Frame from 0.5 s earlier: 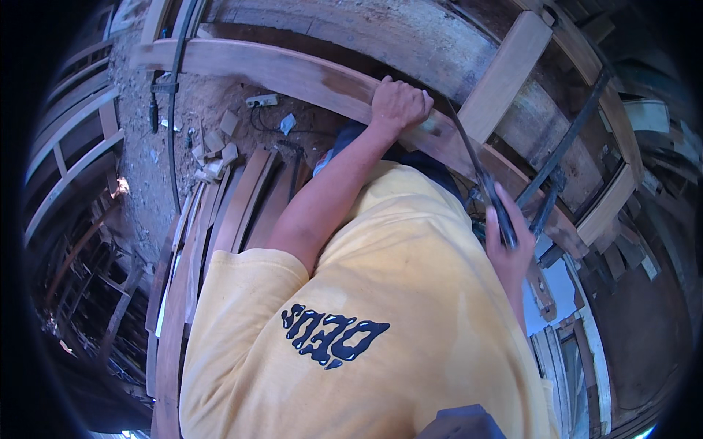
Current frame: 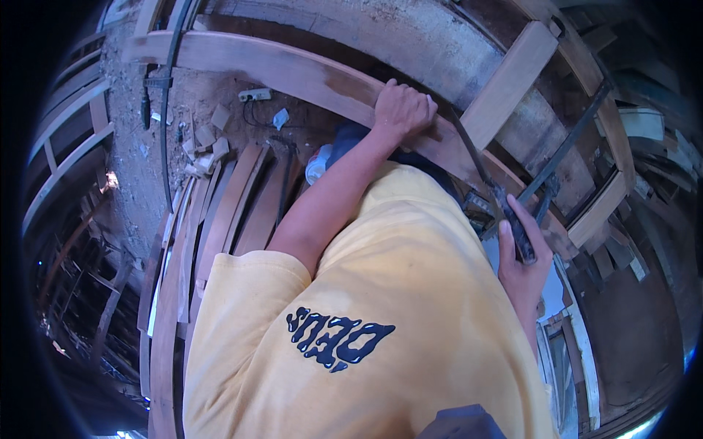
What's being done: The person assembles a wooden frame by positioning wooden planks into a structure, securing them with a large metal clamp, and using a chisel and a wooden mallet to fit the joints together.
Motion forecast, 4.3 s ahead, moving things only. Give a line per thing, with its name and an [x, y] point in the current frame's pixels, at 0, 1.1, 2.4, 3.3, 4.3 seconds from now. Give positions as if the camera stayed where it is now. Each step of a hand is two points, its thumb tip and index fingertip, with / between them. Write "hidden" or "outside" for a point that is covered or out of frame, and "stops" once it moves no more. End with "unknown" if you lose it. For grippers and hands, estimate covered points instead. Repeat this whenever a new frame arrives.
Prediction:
small hand saw with dark handle: [494, 189] [489, 147] [474, 139] [468, 136] [514, 260]
left hand: [427, 100]/[413, 111] [434, 109]/[420, 120] [434, 107]/[422, 116] [434, 109]/[421, 120] [450, 122]/[444, 110]
right hand: [502, 214]/[510, 191] [492, 152]/[495, 138] [482, 136]/[488, 128] [480, 140]/[487, 137] [498, 273]/[519, 262]

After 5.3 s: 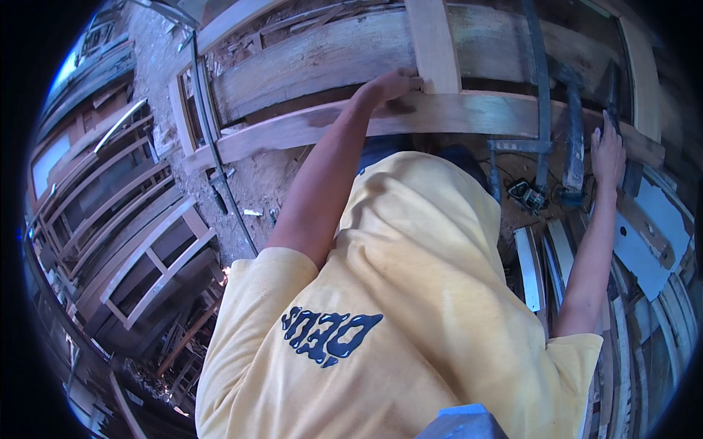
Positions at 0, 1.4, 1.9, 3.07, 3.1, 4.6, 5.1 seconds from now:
small hand saw with dark handle: [612, 104] [590, 65] stops
dark block-headed mallet: [574, 123] [488, 115] [495, 117] [506, 146] [510, 147] [498, 100] [483, 93]
left hand: [425, 87]/[423, 81] [432, 92]/[423, 92] [431, 93]/[422, 92] [437, 97]/[430, 91] [438, 98]/[430, 91] [351, 110]/[341, 90] [400, 56]/[374, 31]
right hand: [595, 126]/[603, 109] [474, 104]/[486, 87] [482, 109]/[495, 88] [499, 169]/[511, 139] [503, 171]/[517, 142] [482, 101]/[497, 80] [471, 100]/[489, 79]

